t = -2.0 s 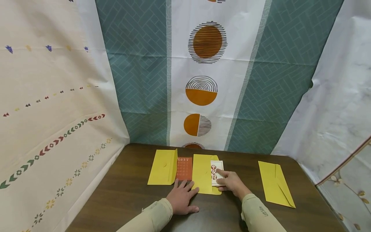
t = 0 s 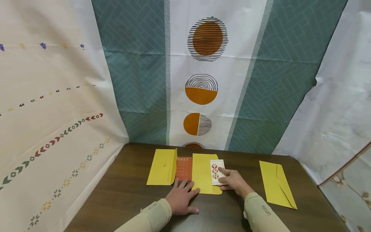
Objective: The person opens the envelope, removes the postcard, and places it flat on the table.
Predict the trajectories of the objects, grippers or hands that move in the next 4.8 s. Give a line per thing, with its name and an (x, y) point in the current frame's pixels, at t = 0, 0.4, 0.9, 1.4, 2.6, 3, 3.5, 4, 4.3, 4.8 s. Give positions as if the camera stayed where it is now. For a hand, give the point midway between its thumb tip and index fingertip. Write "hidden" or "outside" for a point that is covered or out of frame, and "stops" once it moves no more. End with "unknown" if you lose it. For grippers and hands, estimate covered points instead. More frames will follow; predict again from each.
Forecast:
white postcard with red design: (217, 172) (219, 172) (222, 173) (228, 173) stops
right hand: (217, 175) (220, 175) (224, 176) (230, 176) (231, 177) (229, 177) (231, 176) (268, 180) (279, 187) (275, 186)

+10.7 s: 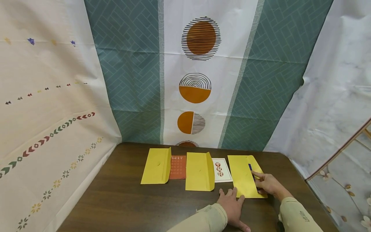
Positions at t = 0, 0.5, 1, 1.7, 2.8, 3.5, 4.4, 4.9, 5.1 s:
blue "Have a good day" postcard: (253, 176) (254, 177) (255, 177) (255, 177) (256, 177) (257, 177) (262, 177) stops
right hand: (252, 179) (253, 178) (253, 177) (256, 178) (258, 178) (258, 178) (265, 179) stops

